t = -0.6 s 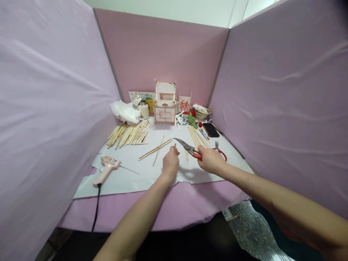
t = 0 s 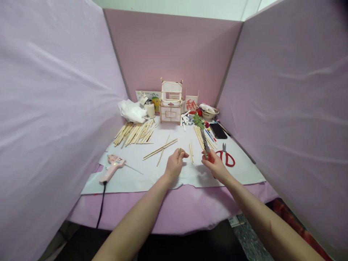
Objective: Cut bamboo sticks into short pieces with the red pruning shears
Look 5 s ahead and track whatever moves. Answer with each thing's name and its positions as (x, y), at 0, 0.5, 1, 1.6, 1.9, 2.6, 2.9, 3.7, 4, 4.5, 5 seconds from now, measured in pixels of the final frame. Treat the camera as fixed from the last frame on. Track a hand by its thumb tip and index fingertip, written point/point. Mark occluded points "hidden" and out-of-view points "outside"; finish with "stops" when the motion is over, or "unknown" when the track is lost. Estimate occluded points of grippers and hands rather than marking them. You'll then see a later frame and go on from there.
red pruning shears: (207, 149) (200, 157) (197, 159) (199, 165) (203, 161) (214, 151) (217, 153) stops
bamboo stick: (180, 152) (182, 152) (182, 153) (183, 154) (186, 152) (156, 142) (158, 148) (164, 145) (161, 144) (170, 143) (181, 151)
bamboo stick: (161, 150) (161, 150) (161, 150) (161, 150) (161, 150) (161, 150) (164, 147) (168, 144) (170, 149) (176, 141) (183, 140)
right hand: (203, 160)/(203, 155) (207, 168)/(203, 154) (207, 171)/(202, 158) (210, 178)/(205, 168) (209, 173)/(210, 170) (210, 161)/(207, 156) (213, 160)/(208, 157) stops

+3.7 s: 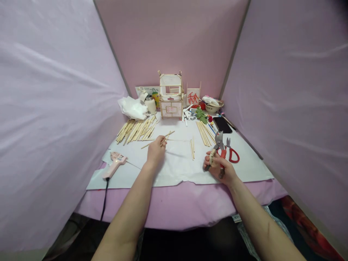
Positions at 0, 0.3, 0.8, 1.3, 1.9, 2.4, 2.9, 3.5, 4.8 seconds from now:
red pruning shears: (218, 149) (218, 150) (219, 149) (218, 149) (219, 148) (219, 148) (218, 148) (214, 152) (193, 156)
bamboo stick: (163, 141) (159, 141) (167, 140) (179, 148) (178, 147) (178, 147) stops
bamboo stick: (165, 141) (166, 146) (170, 139) (180, 137) (178, 137) (177, 136) (176, 138) (174, 139) (172, 138)
left hand: (163, 142)/(166, 140) (167, 140)/(165, 135) (176, 139)/(173, 138) (186, 146)/(187, 149) (186, 148)/(188, 147) (184, 147)/(185, 145) (182, 147)/(184, 148) (181, 145)/(184, 155) (181, 148)/(180, 155)
right hand: (213, 158)/(210, 153) (213, 158)/(211, 153) (213, 158)/(211, 153) (213, 158)/(211, 153) (214, 158)/(211, 153) (214, 158)/(211, 153) (212, 160)/(209, 153) (209, 164)/(209, 153) (202, 167)/(199, 153)

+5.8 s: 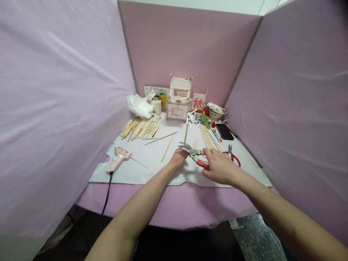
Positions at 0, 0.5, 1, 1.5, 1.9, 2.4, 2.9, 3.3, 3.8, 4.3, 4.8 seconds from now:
red pruning shears: (197, 156) (199, 157) (201, 154) (206, 157) (206, 161) (205, 162) (204, 163) (205, 163) (210, 160) (210, 154) (215, 153)
bamboo stick: (186, 137) (187, 138) (191, 138) (195, 142) (197, 146) (199, 147) (199, 148) (194, 155) (185, 145) (184, 145) (186, 148)
left hand: (191, 148)/(188, 155) (191, 146)/(189, 155) (190, 146)/(191, 149) (191, 147)/(194, 152) (193, 150)/(195, 156) (190, 153)/(191, 157) (192, 153)/(191, 159) (194, 154)/(194, 160) (189, 147)/(192, 149) (189, 146)/(189, 150) (191, 149)/(189, 155)
right hand: (206, 168)/(205, 158) (207, 167)/(206, 159) (210, 167)/(209, 160) (215, 170)/(215, 164) (214, 175)/(213, 171) (209, 178)/(207, 174) (209, 179)/(206, 175) (207, 176)/(207, 173) (211, 177)/(207, 170) (209, 161)/(214, 154) (192, 151)/(189, 144)

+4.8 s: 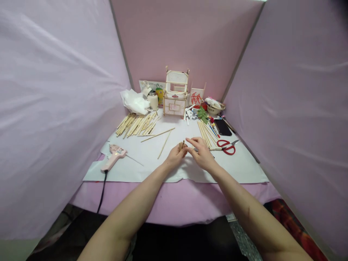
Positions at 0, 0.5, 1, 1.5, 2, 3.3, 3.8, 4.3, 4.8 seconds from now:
bamboo stick: (182, 145) (182, 148) (184, 148) (186, 147) (188, 147) (176, 145) (173, 137) (169, 146) (181, 147)
bamboo stick: (183, 145) (183, 147) (187, 146) (191, 145) (195, 144) (188, 148) (191, 150) stops
bamboo stick: (164, 145) (164, 145) (164, 145) (164, 145) (164, 145) (164, 145) (169, 137) (178, 144) (188, 144)
left hand: (188, 146)/(186, 152) (190, 155)/(192, 161) (189, 152)/(191, 153) (188, 152)/(191, 155) (189, 153)/(192, 154) (180, 146)/(179, 144) (172, 142)/(174, 143) (173, 151)/(172, 154) (186, 152)/(186, 154)
right hand: (188, 148)/(185, 141) (181, 150)/(177, 150) (186, 146)/(183, 146) (186, 147)/(183, 148) (187, 149)/(184, 149) (187, 141)/(191, 142) (185, 152)/(184, 150) (189, 157)/(186, 156) (187, 140)/(187, 141)

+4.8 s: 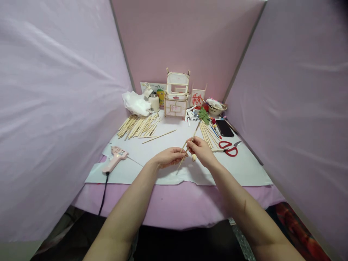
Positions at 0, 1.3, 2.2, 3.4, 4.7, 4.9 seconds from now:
red pruning shears: (214, 153) (214, 153) (207, 154) (184, 163) (196, 150) (194, 150)
bamboo stick: (189, 146) (189, 139) (182, 137) (172, 131) (179, 134) (179, 133)
left hand: (186, 154)/(187, 156) (186, 155)/(190, 157) (185, 148)/(187, 149) (183, 144)/(182, 145) (180, 146)/(183, 147) (179, 146)/(182, 148)
right hand: (188, 142)/(188, 143) (186, 147)/(184, 148) (205, 161)/(210, 162) (177, 181)/(170, 162) (206, 158)/(208, 149) (204, 158)/(206, 150)

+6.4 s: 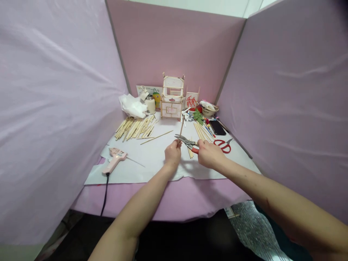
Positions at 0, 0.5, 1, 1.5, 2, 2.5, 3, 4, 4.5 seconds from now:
red pruning shears: (191, 145) (206, 142) (206, 149) (205, 149) (204, 150) (203, 150) (202, 131) (187, 134) (194, 127)
bamboo stick: hidden (178, 141) (179, 141) (181, 144) (170, 136) (178, 141) (190, 149) (181, 150) (180, 148)
bamboo stick: (182, 130) (179, 140) (180, 140) (182, 146) (189, 149) stops
bamboo stick: (157, 137) (157, 137) (157, 137) (157, 137) (157, 137) (157, 138) (194, 148) (183, 136) (182, 133)
left hand: (179, 143)/(182, 145) (181, 143)/(183, 142) (182, 142)/(184, 141) (184, 142)/(184, 144) (172, 138)/(171, 139) (154, 140)/(154, 142) (195, 153)/(193, 153) (183, 150)/(184, 150) (183, 149)/(184, 149)
right hand: (197, 150)/(200, 147) (205, 148)/(207, 146) (207, 157)/(209, 154) (206, 156)/(210, 154) (206, 156)/(209, 154) (206, 157)/(208, 156) (194, 138)/(197, 137) (184, 142)/(183, 139) (187, 135)/(188, 131)

